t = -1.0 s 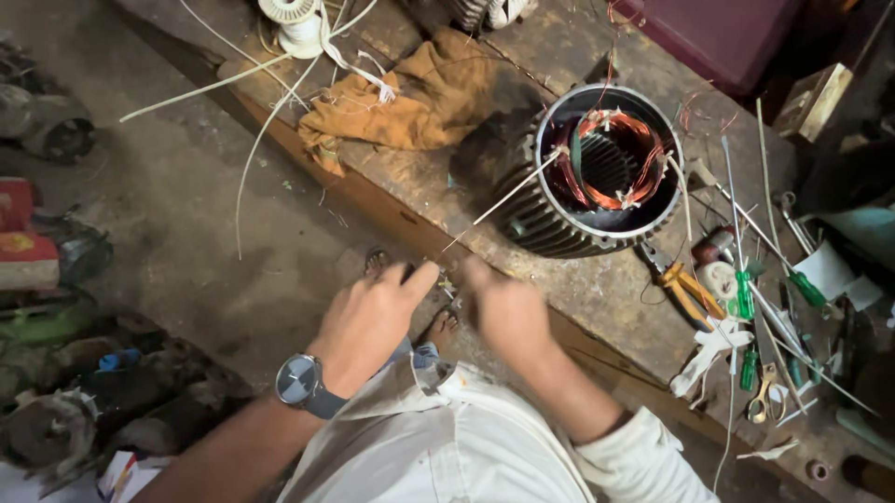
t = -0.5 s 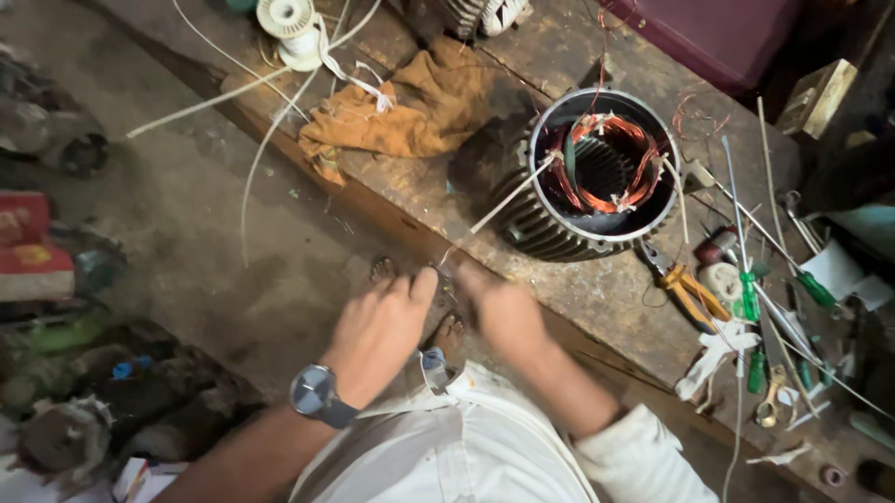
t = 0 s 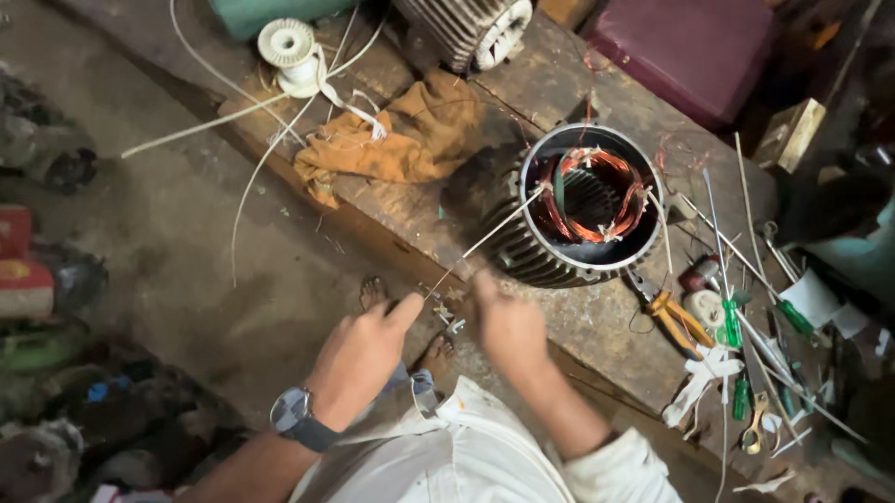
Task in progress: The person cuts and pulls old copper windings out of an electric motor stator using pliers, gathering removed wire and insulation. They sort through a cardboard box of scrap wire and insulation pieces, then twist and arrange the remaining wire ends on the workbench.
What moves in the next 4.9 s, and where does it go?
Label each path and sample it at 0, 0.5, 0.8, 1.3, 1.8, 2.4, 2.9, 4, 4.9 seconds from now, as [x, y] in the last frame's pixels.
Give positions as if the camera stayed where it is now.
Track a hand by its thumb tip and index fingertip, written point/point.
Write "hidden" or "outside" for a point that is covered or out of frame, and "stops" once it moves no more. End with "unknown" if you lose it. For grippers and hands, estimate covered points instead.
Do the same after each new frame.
white-sleeved copper lead wire: [494, 232] [493, 232] [480, 237] [491, 230] [500, 234] [492, 233] [490, 231] [488, 242] [513, 243]
flat gray scraping blade: [463, 274] [466, 273] [485, 251] [466, 259] [464, 299] [463, 274] [469, 261] [433, 293] [452, 388]
left hand: [393, 325]/[408, 308] [406, 332]/[406, 323] [413, 336]/[426, 320] [398, 330]/[408, 307] [432, 327]/[432, 326] [401, 328]/[412, 311] [390, 326]/[409, 308] [392, 331]/[419, 308] [503, 259]/[472, 252]
right hand: [459, 313]/[467, 299] [462, 313]/[463, 296] [474, 310]/[484, 298] [457, 315]/[464, 295] [467, 318]/[467, 305] [465, 318]/[463, 285] [456, 309]/[463, 296] [455, 316]/[459, 301] [483, 385]/[467, 344]

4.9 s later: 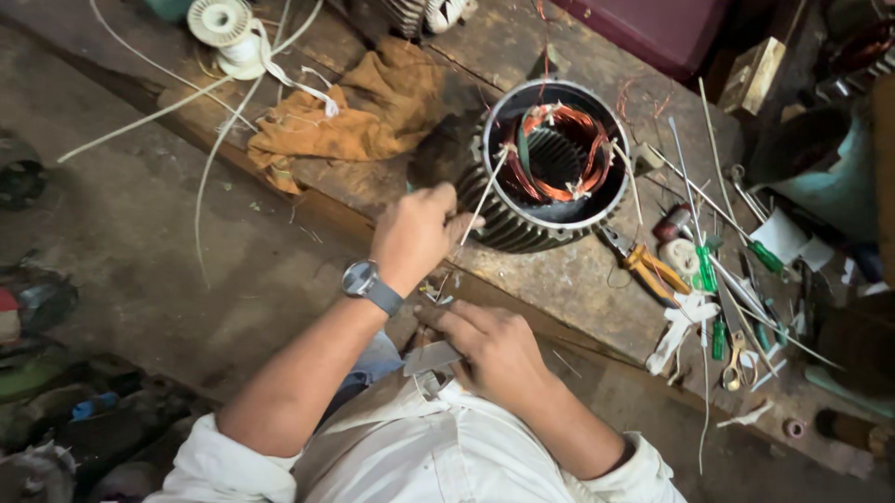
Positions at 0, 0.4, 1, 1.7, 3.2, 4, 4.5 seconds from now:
white-sleeved copper lead wire: [480, 207] [465, 201] [460, 209] [470, 204] [467, 200] [467, 200] [477, 206]
flat gray scraping blade: [432, 358] hidden hidden [419, 294] [461, 239] [450, 233] [448, 276]
left hand: [471, 225]/[440, 221] [431, 248]/[429, 258] [393, 307]/[392, 301] [410, 308]/[403, 310] [395, 310]/[404, 295] [382, 312]/[390, 294] [420, 310]/[422, 307]
right hand: [463, 351]/[443, 312] [472, 324]/[478, 294] [451, 283]/[454, 271] [446, 305]/[435, 288] [460, 279]/[466, 272] [455, 287]/[452, 280] [458, 294]/[455, 277]

